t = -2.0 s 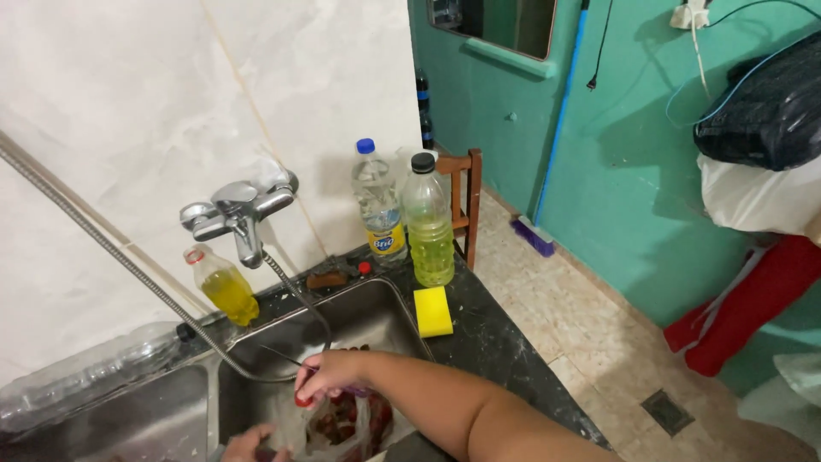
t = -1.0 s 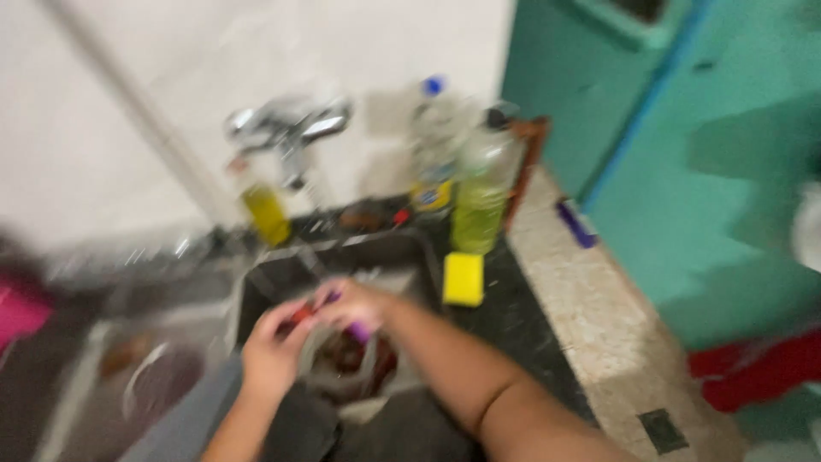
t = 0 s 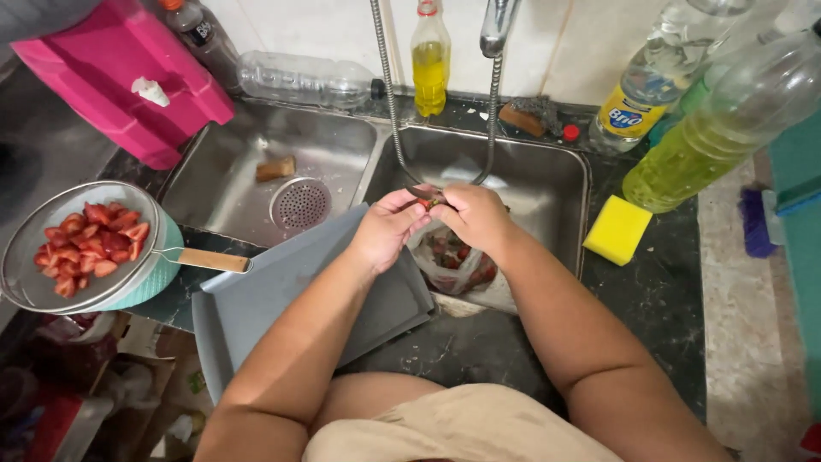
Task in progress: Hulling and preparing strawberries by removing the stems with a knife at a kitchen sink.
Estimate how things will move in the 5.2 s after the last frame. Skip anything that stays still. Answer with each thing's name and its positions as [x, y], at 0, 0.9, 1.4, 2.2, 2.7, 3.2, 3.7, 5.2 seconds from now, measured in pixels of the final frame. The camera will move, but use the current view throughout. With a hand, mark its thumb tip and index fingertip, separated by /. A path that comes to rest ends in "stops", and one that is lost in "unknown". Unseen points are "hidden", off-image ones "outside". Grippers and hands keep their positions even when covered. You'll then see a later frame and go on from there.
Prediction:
purple-handled knife: [434, 196] [431, 189] [442, 196] [432, 235] [315, 288] [309, 291] [308, 287] [319, 298]
small red strawberry: [427, 204] [431, 198] [405, 195] [305, 285] [296, 285] [294, 285] [298, 280] [306, 277]
left hand: [427, 206]/[428, 187] [432, 202]/[430, 190] [406, 204]/[398, 187] [311, 297]/[309, 275] [308, 288]/[297, 281] [302, 289]/[291, 283] [304, 290]/[292, 283] [307, 289]/[297, 285]
right hand: [428, 207]/[456, 210] [432, 205]/[457, 210] [437, 203]/[458, 210] [434, 244]/[422, 226] [338, 301]/[310, 286] [343, 304]/[316, 294] [338, 300]/[313, 289] [344, 310]/[320, 298]

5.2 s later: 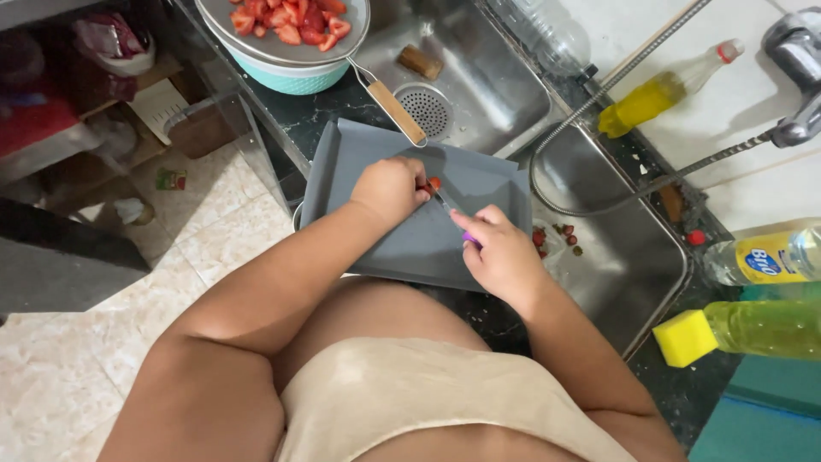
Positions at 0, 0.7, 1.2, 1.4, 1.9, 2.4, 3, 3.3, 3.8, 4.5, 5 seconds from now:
purple-handled knife: [454, 217] [438, 212] [460, 220] [463, 227] [451, 215] [441, 215] [534, 228] [596, 226] [585, 244] [545, 239] [529, 240]
small red strawberry: [432, 186] [432, 185] [431, 188] [431, 187] [434, 188] [434, 187] [432, 187] [433, 201] [417, 27] hidden hidden
left hand: [425, 197]/[418, 187] [426, 198]/[419, 187] [424, 200]/[418, 187] [422, 203]/[418, 187] [421, 210]/[419, 192] [425, 213]/[425, 192] [420, 209]/[449, 177] [425, 201]/[434, 207] [405, 39]/[430, 37] [504, 117]/[503, 78] [481, 232]/[476, 215]
right hand: [471, 244]/[454, 218] [452, 231]/[433, 206] [473, 249]/[456, 221] [482, 253]/[463, 230] [476, 241]/[453, 221] [455, 228]/[433, 207] [537, 251]/[532, 216] [594, 235]/[598, 206] [583, 244]/[579, 237] [529, 243]/[530, 246] [516, 273]/[530, 255]

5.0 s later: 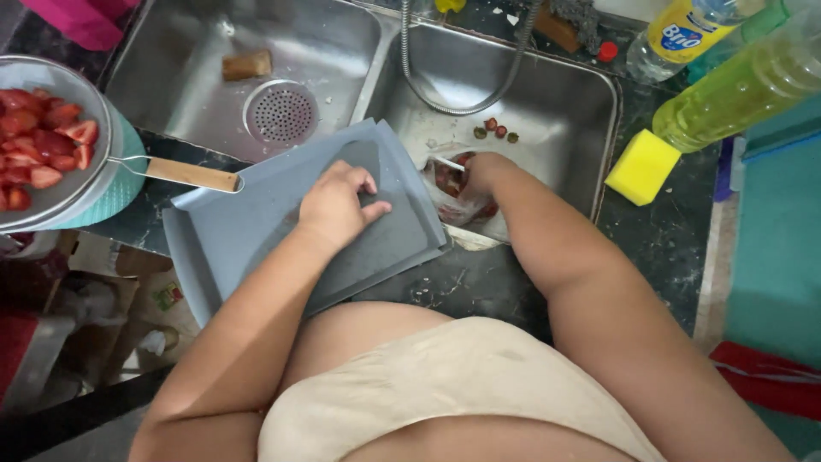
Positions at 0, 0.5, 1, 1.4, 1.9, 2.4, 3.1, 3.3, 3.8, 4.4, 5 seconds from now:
purple-handled knife: [454, 166] [504, 110] [511, 133] [470, 82] [466, 77] [458, 96] [494, 87] [475, 101] [460, 90] [454, 91] [478, 126]
small red strawberry: hidden [476, 126] [461, 117] [456, 103] [461, 98] [460, 99] [449, 106] [449, 105] [454, 102] [454, 94] [372, 190]
left hand: [383, 206]/[368, 194] [437, 167]/[428, 147] [473, 138]/[462, 106] [460, 102]/[453, 94] [453, 102]/[456, 84] [456, 100]/[461, 85] [439, 108]/[455, 89] [445, 114]/[448, 88] [456, 111]/[453, 85] [460, 105]/[454, 78] [376, 205]/[369, 168]
right hand: [460, 205]/[466, 177] [480, 124]/[482, 117] [478, 124]/[472, 104] [471, 100]/[468, 101] [462, 103]/[472, 102] [463, 108]/[487, 117] [469, 110]/[497, 107] [458, 112]/[480, 113] [460, 107]/[481, 112] [459, 104]/[475, 120] [476, 145]/[481, 142]

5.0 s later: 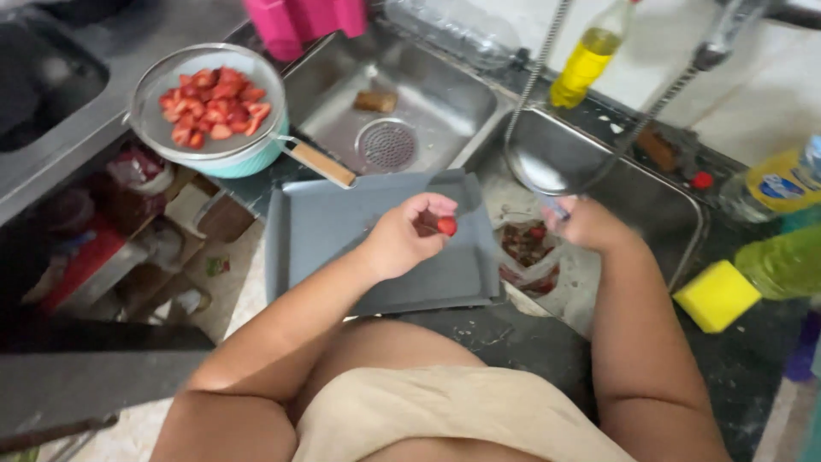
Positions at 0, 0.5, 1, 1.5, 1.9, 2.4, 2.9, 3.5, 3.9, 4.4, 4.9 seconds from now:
purple-handled knife: [554, 205] [522, 203] [407, 239] [411, 240] [406, 239] [404, 238] [400, 238] [406, 244] [405, 244] [398, 244] [467, 189]
small red strawberry: [446, 226] [383, 233] [385, 225] [387, 224] [386, 223] [388, 223] [387, 225] [387, 224] [389, 224] stops
left hand: [445, 239]/[451, 207] [380, 243]/[376, 216] [389, 233]/[380, 223] [391, 231]/[379, 222] [388, 231]/[379, 223] [388, 231]/[379, 223] [387, 232]/[378, 225] [386, 233]/[377, 226] [388, 233]/[379, 225] [387, 234]/[378, 228] [391, 237]/[397, 223]
right hand: [548, 221]/[553, 220] [527, 213]/[523, 199] [431, 262]/[411, 235] [436, 266]/[411, 237] [436, 268]/[411, 242] [426, 262]/[401, 233] [431, 270]/[403, 240] [435, 271]/[404, 241] [430, 268]/[402, 240] [419, 265]/[392, 238] [488, 224]/[468, 184]

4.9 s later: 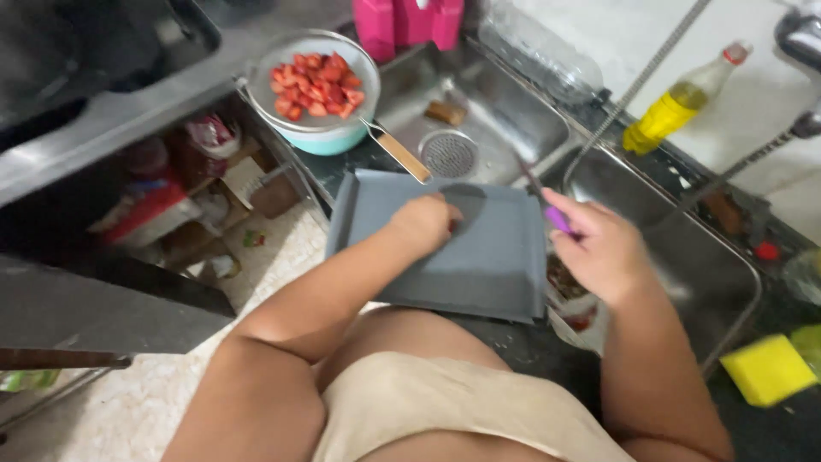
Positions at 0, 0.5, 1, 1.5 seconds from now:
purple-handled knife: [544, 200] [641, 247] [594, 268] hidden
left hand: [447, 236]/[454, 224] [409, 117]/[419, 106] [321, 45]/[312, 25] [483, 250]/[481, 241]
right hand: [557, 237]/[546, 195] [632, 259]/[627, 258] [570, 275]/[587, 285] [542, 288]/[542, 268]

